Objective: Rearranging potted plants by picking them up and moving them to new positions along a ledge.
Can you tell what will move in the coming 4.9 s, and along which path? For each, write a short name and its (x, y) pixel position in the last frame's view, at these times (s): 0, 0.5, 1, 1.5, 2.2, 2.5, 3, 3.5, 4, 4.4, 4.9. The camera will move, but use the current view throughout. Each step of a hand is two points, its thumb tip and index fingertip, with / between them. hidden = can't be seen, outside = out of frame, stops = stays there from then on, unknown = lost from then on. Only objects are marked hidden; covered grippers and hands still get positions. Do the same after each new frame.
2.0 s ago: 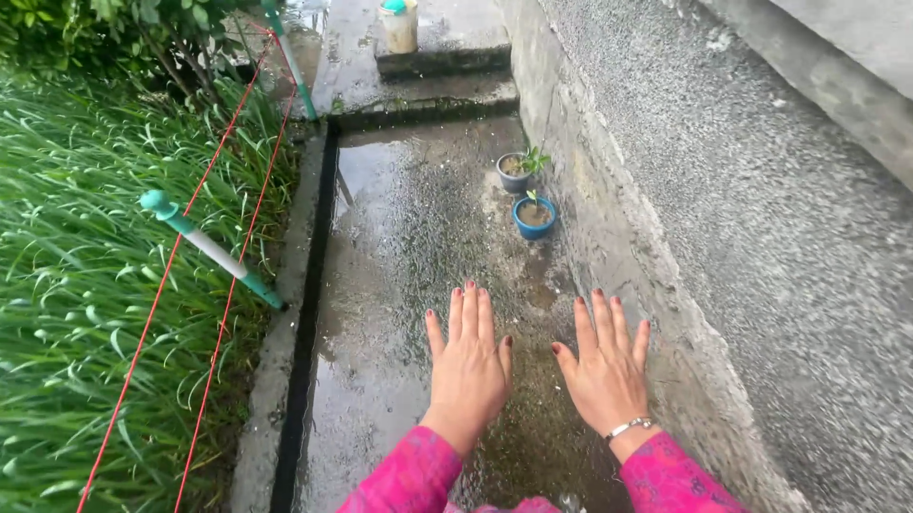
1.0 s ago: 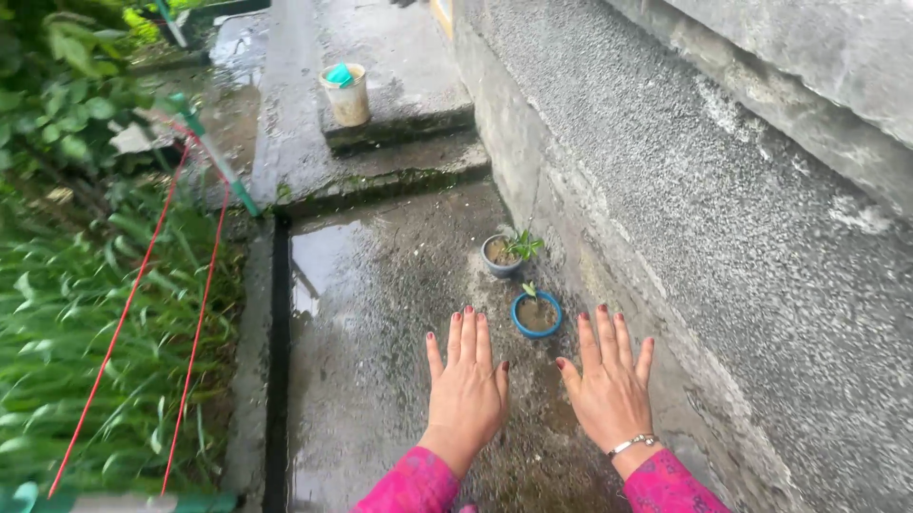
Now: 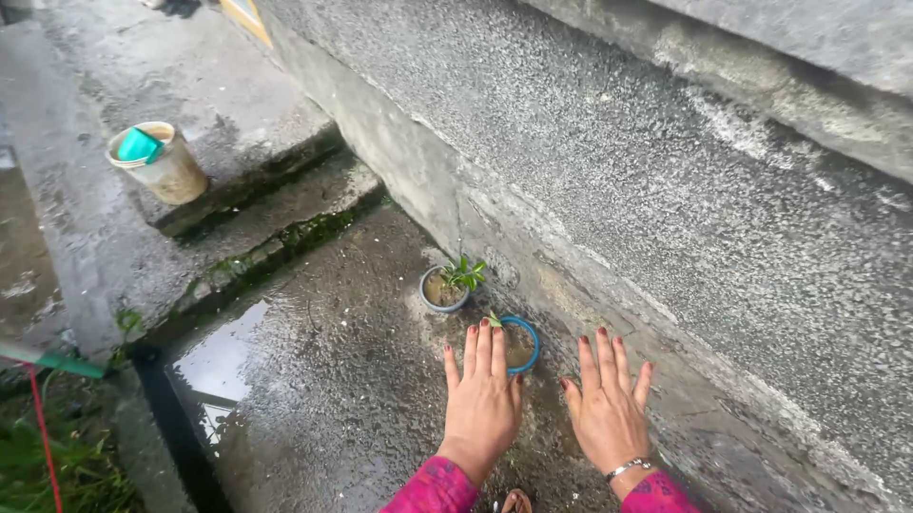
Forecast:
blue pot with small seedling: (516, 345) (516, 345) (516, 345) (516, 346) (513, 351) (517, 359) (570, 400) outside outside outside outside
left hand: (520, 380)/(498, 331) (506, 363)/(497, 332) (498, 352)/(493, 328) (489, 352)/(488, 329) (483, 352)/(484, 328) (476, 362)/(478, 328) (501, 392)/(513, 339) (581, 462)/(614, 403) outside outside outside
right hand: (565, 386)/(581, 342) (548, 374)/(556, 347) (534, 367)/(541, 347) (536, 362)/(542, 340) (541, 368)/(541, 347) (553, 386)/(546, 356) (626, 447)/(614, 403) outside outside outside outside

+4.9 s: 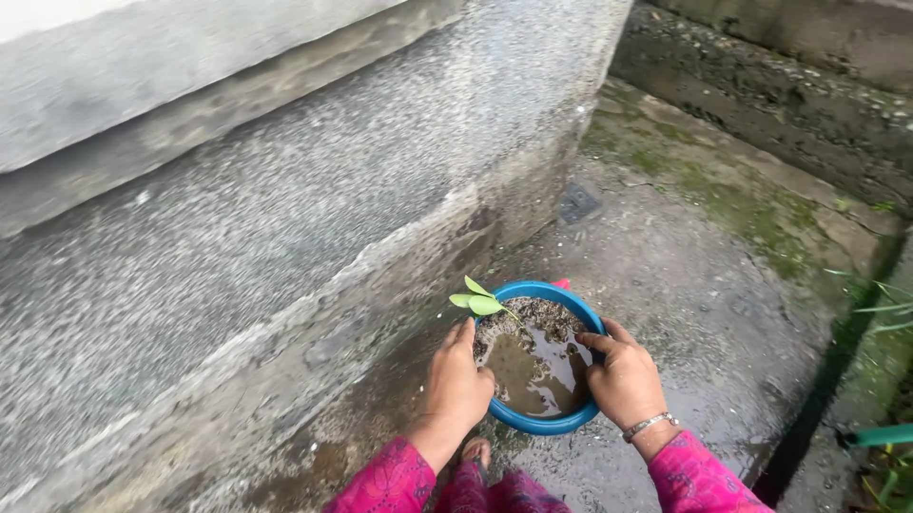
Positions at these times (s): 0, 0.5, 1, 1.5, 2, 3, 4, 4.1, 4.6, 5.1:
blue pot with small seedling: (538, 358) (614, 284) (688, 224) (744, 159) (741, 99) outside outside outside outside outside
left hand: (478, 368)/(467, 318) (554, 282)/(554, 239) (627, 223)/(630, 188) (686, 165)/(680, 135) (691, 106)/(689, 83) (693, 9)/outside outside outside outside outside
right hand: (585, 359)/(577, 337) (671, 318)/(656, 284) (738, 259)/(721, 232) (791, 186)/(770, 164) (782, 126)/(764, 110) (763, 11)/(746, 5) outside outside outside outside

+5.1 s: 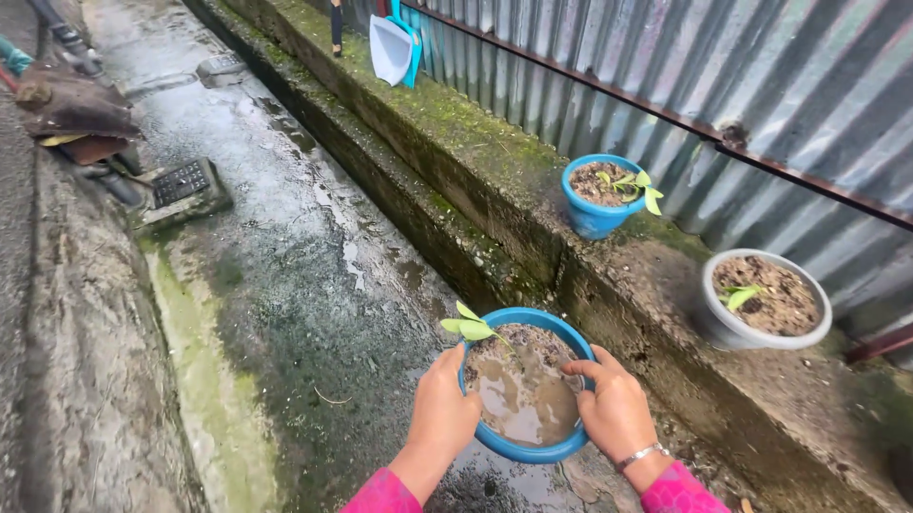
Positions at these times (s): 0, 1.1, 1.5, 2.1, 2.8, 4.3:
blue pot with small seedling: (526, 385) (496, 179) (485, 156) (465, 135) (462, 117) (456, 89)
left hand: (466, 394)/(458, 344) (459, 202)/(457, 177) (453, 177)/(455, 156) (436, 153)/(443, 136) (435, 131)/(445, 116) (518, 147)/(529, 117)
right hand: (593, 398)/(564, 369) (547, 210)/(530, 197) (528, 189)/(515, 179) (500, 169)/(491, 160) (488, 150)/(483, 139) (534, 163)/(553, 137)

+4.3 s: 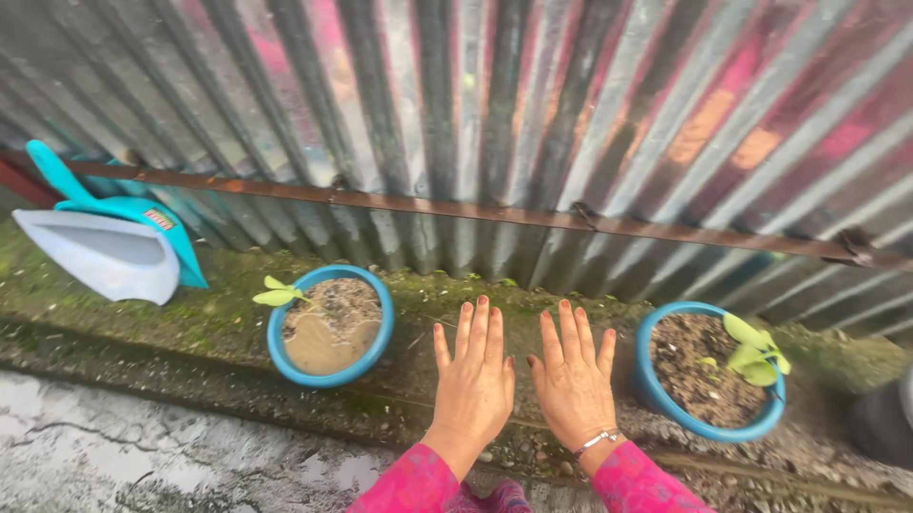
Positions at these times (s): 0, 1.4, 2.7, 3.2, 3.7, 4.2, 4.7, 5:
left hand: (507, 363)/(497, 312) outside outside unknown
right hand: (534, 362)/(544, 316) outside unknown

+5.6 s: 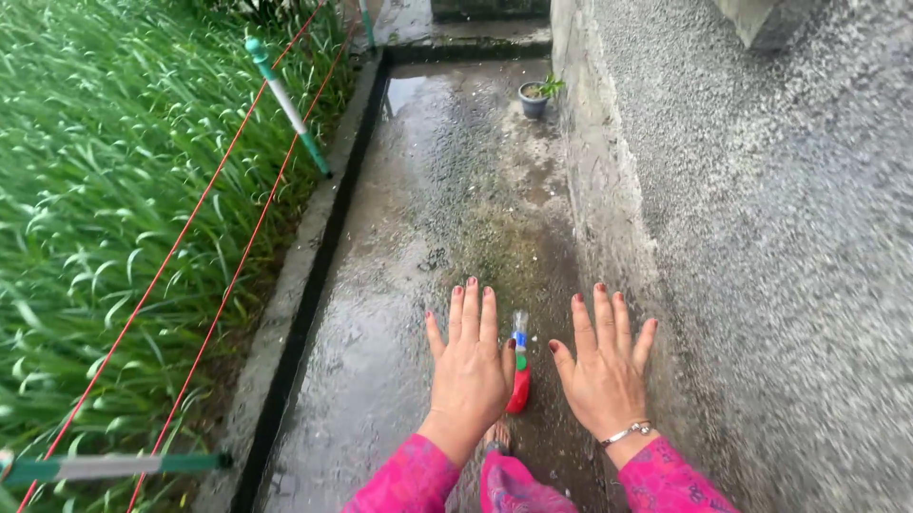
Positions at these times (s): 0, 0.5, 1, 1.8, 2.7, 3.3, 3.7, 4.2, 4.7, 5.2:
left hand: (511, 345)/(489, 292) (495, 222)/(484, 177) (468, 135)/(463, 100) (464, 39)/(462, 14) outside outside (521, 34)/(526, 18) (523, 88)/(528, 80) (522, 107)/(532, 100) (521, 110)/(531, 102)
right hand: (552, 347)/(576, 298) (539, 216)/(558, 176) (513, 137)/(530, 108) (501, 48)/(514, 26) outside (530, 4)/outside (540, 40)/(550, 27) (540, 103)/(549, 92) (541, 125)/(550, 122) (544, 133)/(554, 126)

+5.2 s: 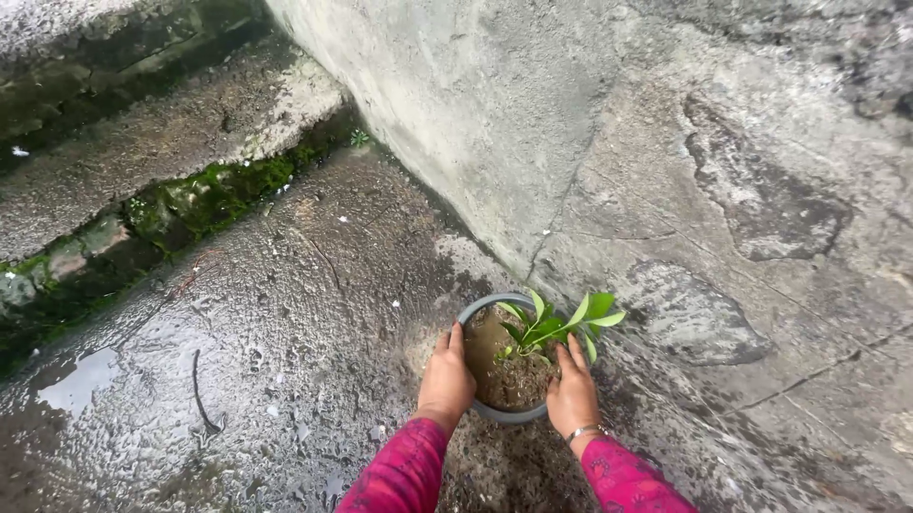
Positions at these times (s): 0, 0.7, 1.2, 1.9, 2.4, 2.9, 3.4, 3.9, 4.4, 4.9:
gray pot with leafy plant: (511, 358) outside hidden hidden hidden hidden hidden hidden hidden hidden
left hand: (453, 377)/(453, 327) outside/(481, 402) unknown
right hand: (557, 388)/(558, 348) outside/(695, 462) unknown

